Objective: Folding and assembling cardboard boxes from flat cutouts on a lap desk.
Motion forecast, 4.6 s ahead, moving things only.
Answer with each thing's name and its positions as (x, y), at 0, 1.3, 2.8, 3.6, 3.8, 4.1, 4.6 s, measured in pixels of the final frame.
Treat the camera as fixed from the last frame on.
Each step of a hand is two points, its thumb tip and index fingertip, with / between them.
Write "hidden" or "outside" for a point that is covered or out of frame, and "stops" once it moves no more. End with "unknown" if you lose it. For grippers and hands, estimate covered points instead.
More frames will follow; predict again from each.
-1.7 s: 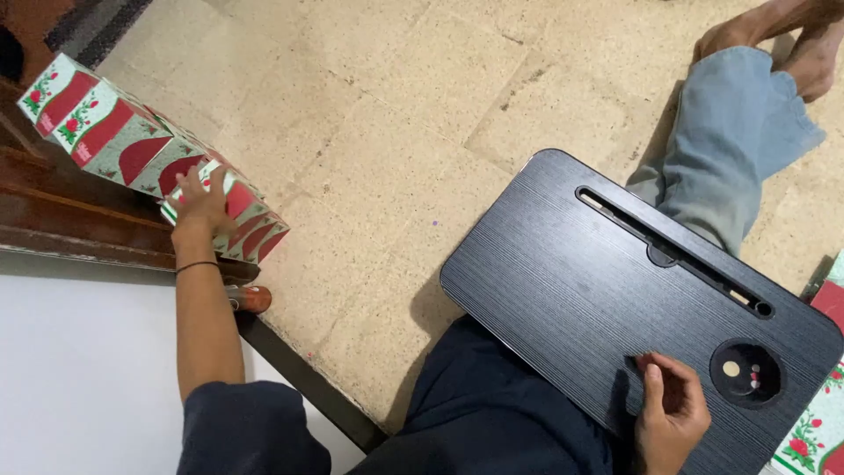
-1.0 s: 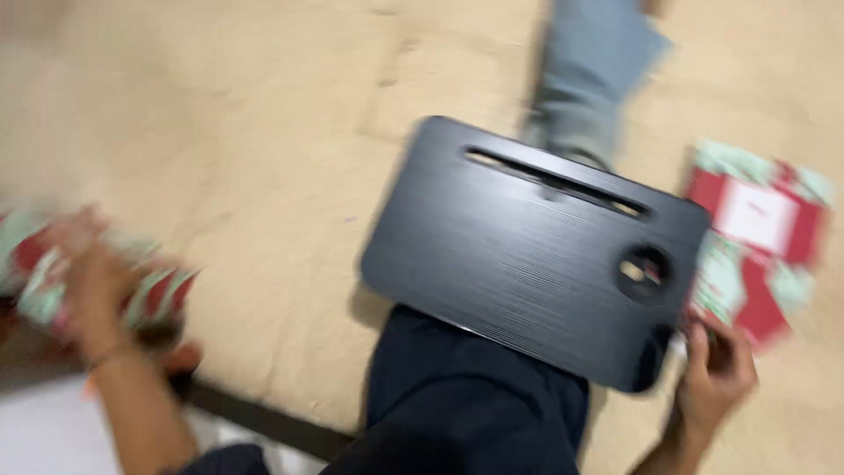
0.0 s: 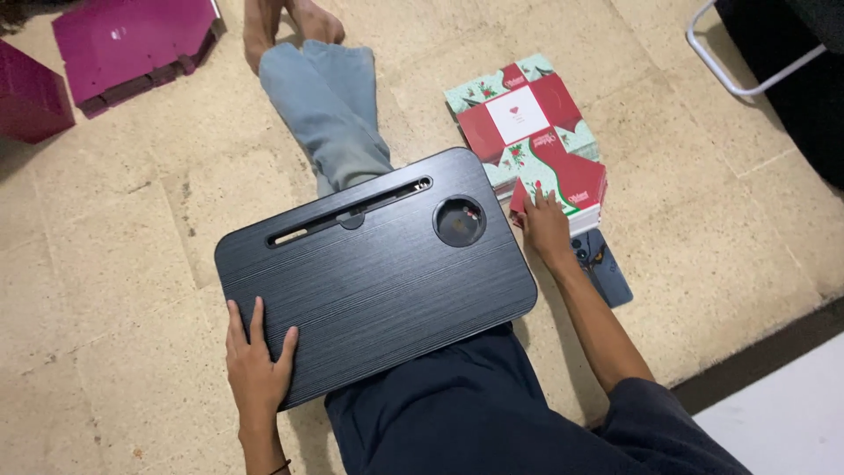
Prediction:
red and green floral box cutout: (530, 139) (531, 97) (324, 305) (324, 307) (321, 306) (315, 307) (312, 311)
left hand: (292, 329)/(257, 298) (289, 340)/(262, 318) (398, 308)/(378, 273) (396, 314)/(381, 279) (394, 314)/(379, 279) (394, 314)/(378, 279) (389, 316)/(371, 280)
right hand: (522, 214)/(528, 195) (586, 145)/(595, 156) (408, 294)/(401, 275) (395, 237)/(409, 236) (403, 253)/(417, 253) (421, 298)/(436, 296) (387, 300)/(406, 270)

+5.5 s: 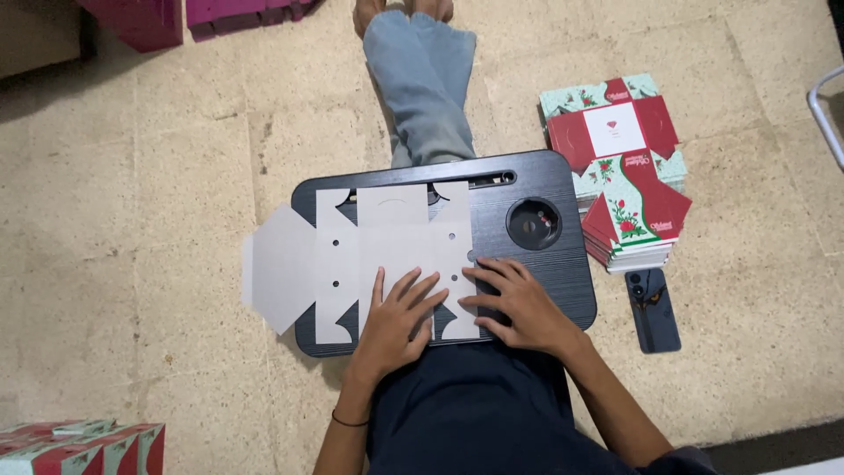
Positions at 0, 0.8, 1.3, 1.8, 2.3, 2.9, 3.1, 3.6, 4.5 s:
left hand: (428, 321)/(452, 292) (417, 320)/(443, 293) (429, 309)/(443, 280) (432, 330)/(447, 281) (442, 321)/(452, 291) (435, 322)/(450, 287) (444, 316)/(453, 287) (441, 280)/(436, 283) (438, 283)/(449, 258)
right hand: (478, 320)/(461, 306) (464, 343)/(444, 310) (455, 349)/(446, 285) (461, 342)/(447, 293) (480, 316)/(457, 305) (483, 312)/(464, 289) (481, 312)/(460, 291) (453, 279)/(474, 283) (470, 271)/(480, 246)

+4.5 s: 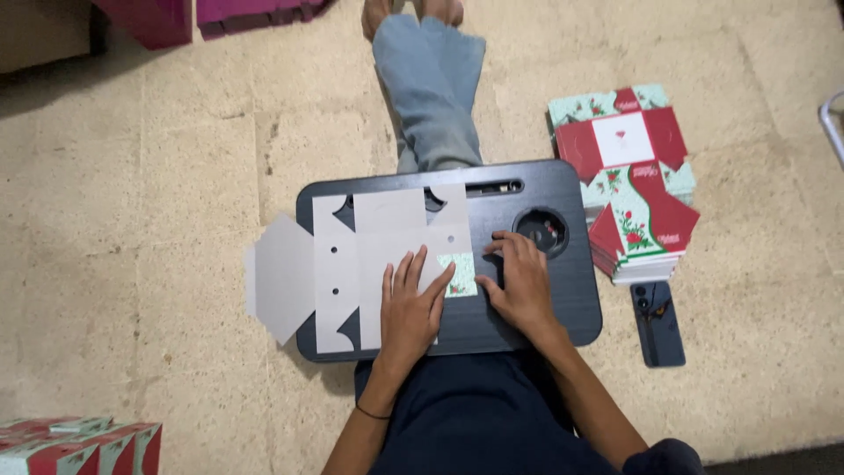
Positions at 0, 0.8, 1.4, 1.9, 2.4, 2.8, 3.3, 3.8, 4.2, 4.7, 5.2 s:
red and green floral box cutout: (367, 269) (374, 270) (380, 262) (416, 263) stops
left hand: (444, 291)/(456, 266) (453, 285)/(452, 225) (452, 294)/(448, 245) (479, 342)/(470, 291) (449, 272)/(449, 262) (463, 288)/(451, 266) (424, 300)/(450, 275) (440, 292)/(448, 279) (443, 290)/(413, 254) (451, 302)/(448, 250) (450, 292)/(428, 238)
right hand: (477, 279)/(488, 255) (497, 241)/(468, 222) (468, 255)/(474, 225) (518, 253)/(527, 221) (503, 268)/(501, 241) (471, 280)/(503, 237) (487, 261)/(505, 210) (484, 217)/(482, 193) (504, 244)/(479, 247) (389, 303)/(407, 242) (424, 275)/(455, 225)

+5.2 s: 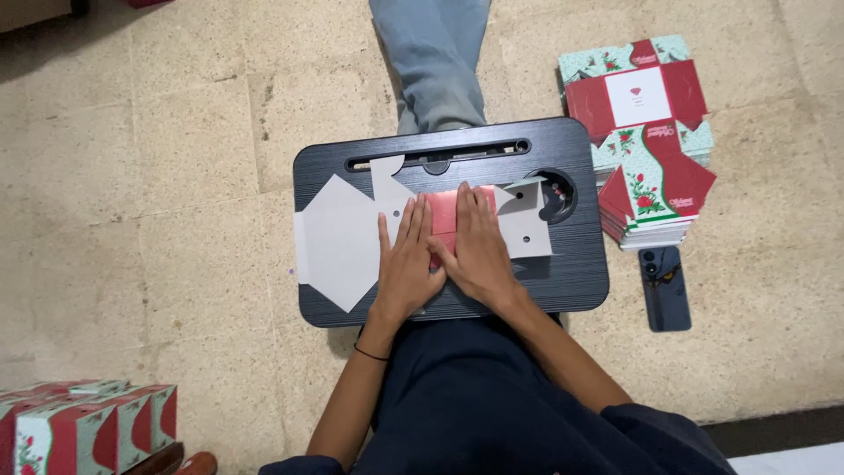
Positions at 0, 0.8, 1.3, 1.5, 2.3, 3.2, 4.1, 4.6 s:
red and green floral box cutout: (419, 234) (471, 234) (473, 236) (473, 234) (473, 234) (498, 229) (518, 227) (520, 226)
left hand: (453, 257)/(431, 202) (453, 324)/(455, 274) (443, 251)/(432, 257) (450, 252)/(424, 227) (437, 191)/(433, 185) (422, 309)/(430, 268) (445, 258)/(377, 222) (426, 271)/(402, 236)
right hand: (427, 240)/(459, 187) (489, 255)/(469, 213) (487, 248)/(482, 244) (446, 267)/(473, 240) (453, 265)/(471, 242) (462, 236)/(471, 198) (446, 263)/(465, 210) (457, 261)/(462, 214)

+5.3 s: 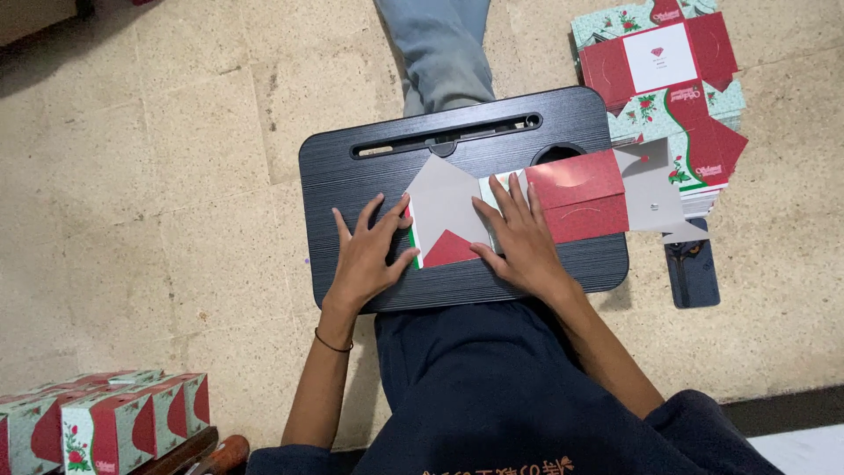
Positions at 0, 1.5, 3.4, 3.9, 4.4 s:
red and green floral box cutout: (533, 206) (534, 202) (415, 198) stops
left hand: (419, 253)/(410, 225) (450, 241)/(448, 211) unknown
right hand: (469, 245)/(472, 199) (461, 228)/(460, 188) unknown

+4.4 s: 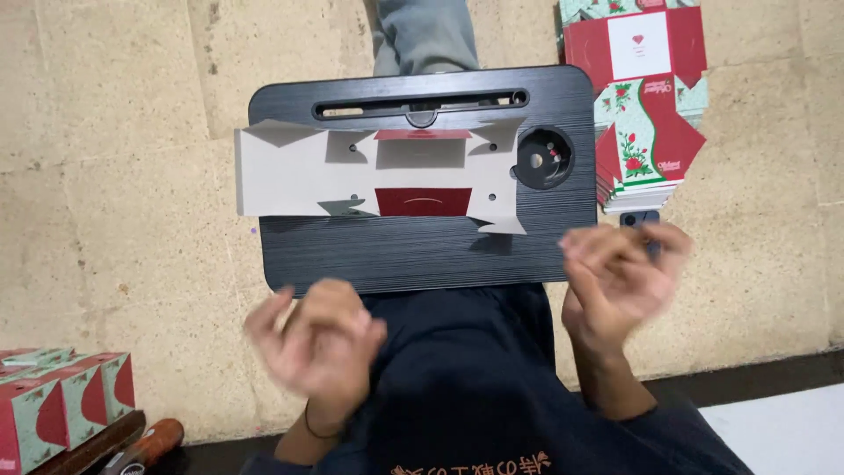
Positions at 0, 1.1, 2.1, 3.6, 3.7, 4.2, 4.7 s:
red and green floral box cutout: (382, 173) (386, 177) (372, 212) (384, 234) (384, 234) (391, 238) (408, 237)
left hand: (390, 329)/(311, 305) (395, 209)/(391, 206) (417, 234)/(415, 226) (404, 257)/(368, 228) (403, 259)/(368, 231) (416, 263)/(391, 233) (467, 324)/(435, 245)
right hand: (568, 262)/(648, 231) (506, 214)/(503, 213) (476, 221)/(474, 215) (485, 234)/(480, 234) (485, 234)/(479, 234) (478, 244)/(471, 246) (474, 245)/(468, 246)

